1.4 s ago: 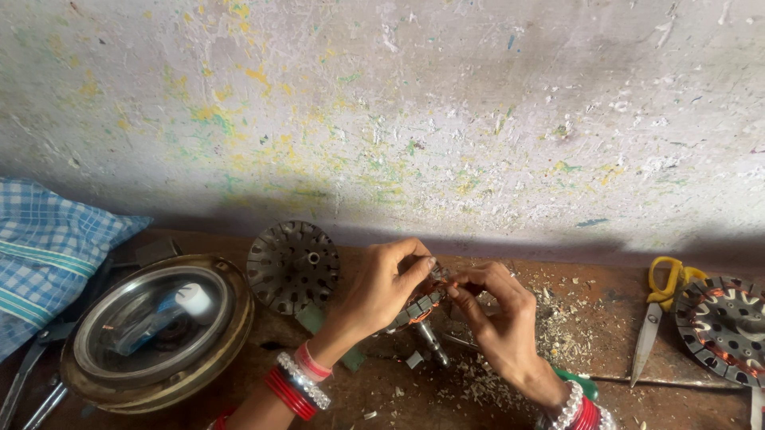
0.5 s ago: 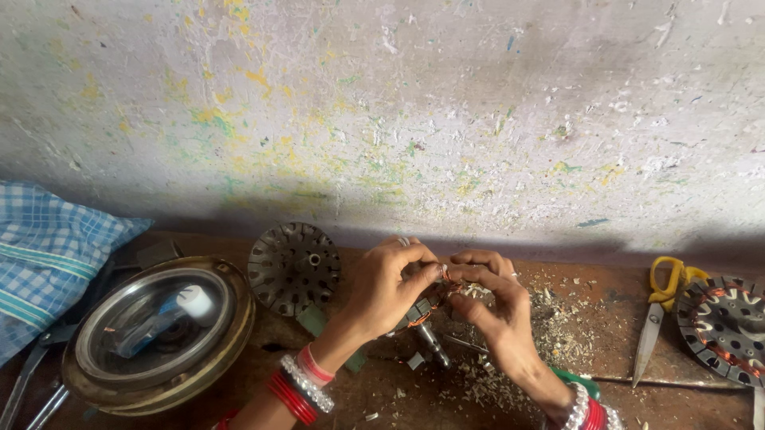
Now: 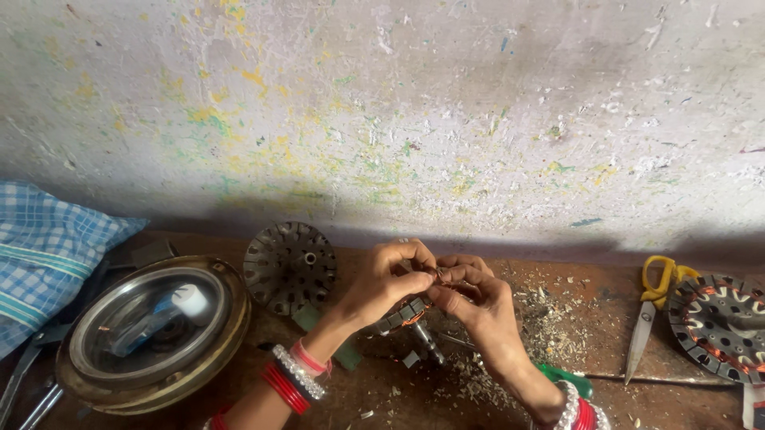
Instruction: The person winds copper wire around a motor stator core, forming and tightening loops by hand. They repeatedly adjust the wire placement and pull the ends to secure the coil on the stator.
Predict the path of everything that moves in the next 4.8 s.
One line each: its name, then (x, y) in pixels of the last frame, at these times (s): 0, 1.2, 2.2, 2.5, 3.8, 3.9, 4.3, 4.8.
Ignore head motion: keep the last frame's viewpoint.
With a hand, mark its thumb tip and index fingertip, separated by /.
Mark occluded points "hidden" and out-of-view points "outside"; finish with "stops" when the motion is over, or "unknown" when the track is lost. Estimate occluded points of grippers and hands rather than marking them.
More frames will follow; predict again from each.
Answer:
motor stator with steel shaft: (409, 311) (409, 308) (408, 308) (410, 307) (422, 298) stops
copper wire coil: (438, 275) (444, 284) (441, 280) (445, 282) (458, 262) (458, 262) (456, 260) (450, 264)
left hand: (429, 282)/(430, 279) (436, 284)/(442, 282) (431, 270)/(429, 241) (433, 265)/(428, 248) (439, 301)/(428, 284) stops
right hand: (434, 295)/(434, 286) (464, 283)/(450, 292) (452, 313)/(431, 288) (470, 312)/(459, 297) (467, 271)/(457, 273) (469, 273)/(457, 273) (468, 276)/(469, 285) (468, 273)/(453, 282)

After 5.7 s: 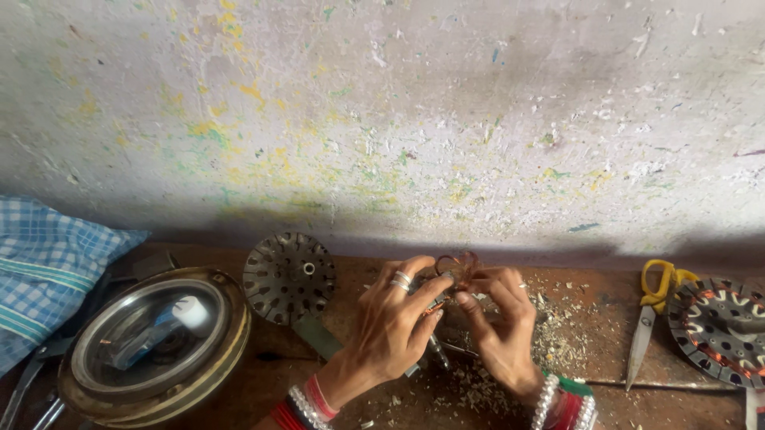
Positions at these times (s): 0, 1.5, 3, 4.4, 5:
left hand: (439, 309)/(444, 277) (417, 274)/(421, 270) (418, 276)/(417, 278) (436, 284)/(440, 284) (429, 277)/(436, 265)
right hand: (460, 294)/(465, 288) (467, 287)/(466, 287) (456, 291)/(459, 295) (461, 270)/(459, 275) (465, 298)/(456, 283)

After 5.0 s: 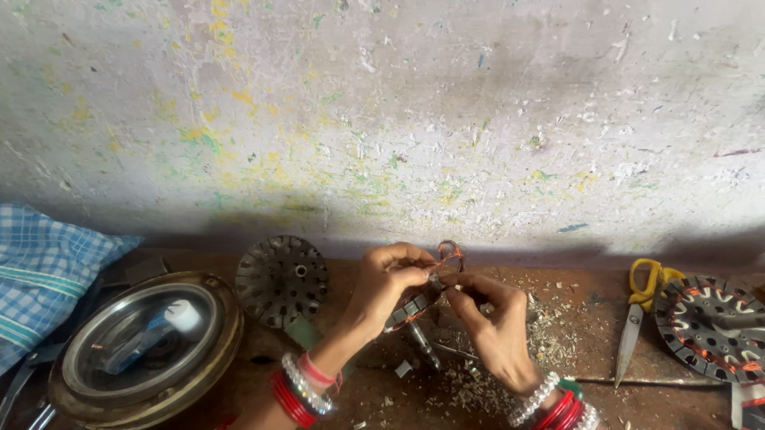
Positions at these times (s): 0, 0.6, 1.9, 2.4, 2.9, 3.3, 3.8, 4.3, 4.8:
motor stator with steel shaft: (411, 309) (410, 311) (422, 302) (422, 297) (418, 304) (413, 310) stops
left hand: (425, 277)/(431, 265) (426, 283)/(432, 264) (432, 332)/(439, 285) (423, 326)/(444, 274) (430, 291)/(433, 280) (425, 288)/(428, 284) (434, 293)/(427, 287) (425, 292)/(426, 288) (421, 297)/(424, 290)
right hand: (459, 297)/(450, 283) (450, 293)/(445, 305) (447, 302)/(450, 293) (418, 366)/(410, 360) (474, 306)/(460, 297) (456, 312)/(449, 301) (441, 310)/(438, 305) (442, 311)/(437, 305) (458, 299)/(457, 279)

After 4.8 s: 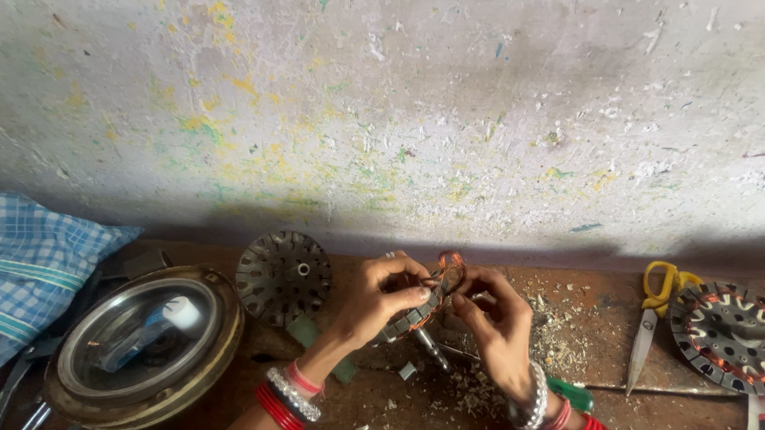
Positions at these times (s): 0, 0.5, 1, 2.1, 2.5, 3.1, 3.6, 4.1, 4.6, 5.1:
motor stator with steel shaft: (411, 314) (413, 313) (415, 314) (420, 305) (423, 307) (425, 304) (427, 305) (425, 304) stops
copper wire coil: (451, 268) (451, 274) (451, 265) (450, 270) (444, 272) (452, 281) (454, 283) (451, 284) (445, 283) (438, 276)
left hand: (424, 299)/(426, 292) (421, 278)/(426, 279) (420, 282)/(423, 286) (425, 310)/(428, 298) (427, 320)/(432, 286) (423, 315)/(424, 289) (437, 317)/(423, 301) (426, 315)/(422, 302) stops
right hand: (462, 301)/(461, 280) (450, 304)/(452, 304) (458, 286)/(461, 290) (458, 294)/(456, 293) (460, 299)/(455, 296) (453, 312)/(455, 321) (455, 313)/(458, 324) (452, 316)/(447, 317) (456, 296)/(453, 310) (459, 290)/(452, 295)

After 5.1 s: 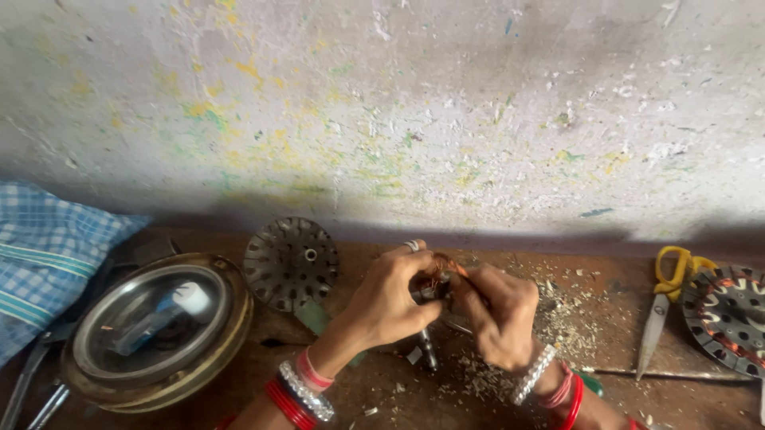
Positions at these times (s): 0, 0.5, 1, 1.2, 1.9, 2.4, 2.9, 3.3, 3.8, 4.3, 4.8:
copper wire coil: (445, 264) (433, 262) (419, 258) (421, 256) (424, 248) (423, 249) (437, 249) (429, 236) stops
left hand: (438, 305)/(436, 285) (449, 303)/(443, 279) (426, 285)/(423, 276) (422, 277)/(423, 279) (431, 276)/(423, 260) (427, 282)/(423, 281) (430, 276)/(428, 276) (437, 281)/(438, 273) (420, 263)/(426, 268) (424, 266)/(425, 272) (428, 272)/(434, 266)
right hand: (466, 278)/(459, 283) (443, 255)/(434, 255) (465, 297)/(447, 275) (454, 284)/(446, 273) (460, 284)/(448, 273) (442, 303)/(442, 284) (452, 284)/(459, 275) (445, 240)/(448, 230) (450, 282)/(443, 280) (459, 277)/(451, 269) (458, 281)/(452, 271)

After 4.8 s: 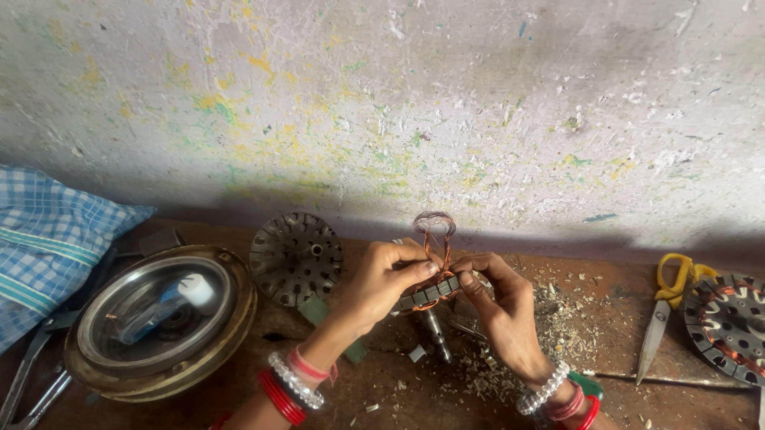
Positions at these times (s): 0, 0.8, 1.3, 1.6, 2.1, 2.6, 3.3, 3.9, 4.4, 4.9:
copper wire coil: (434, 232) (451, 234) (445, 242) (443, 236) (440, 231) (432, 237) (436, 236) (437, 236) (441, 238) (443, 242)
left hand: (434, 270)/(440, 264) (441, 274)/(449, 269) (434, 283)/(444, 266) (441, 279)/(447, 271) (436, 264)/(442, 259) (444, 291)/(445, 249) (442, 280)/(443, 274) (449, 290)/(449, 260) (445, 276)/(446, 276) (440, 273)/(441, 269)
right hand: (463, 280)/(457, 270) (461, 281)/(455, 273) (458, 284)/(451, 277) (461, 286)/(456, 272) (465, 279)/(451, 268) (454, 275)/(436, 259) (474, 276)/(461, 268) (455, 274)/(457, 267) (489, 242)/(474, 243) (464, 293)/(464, 279)

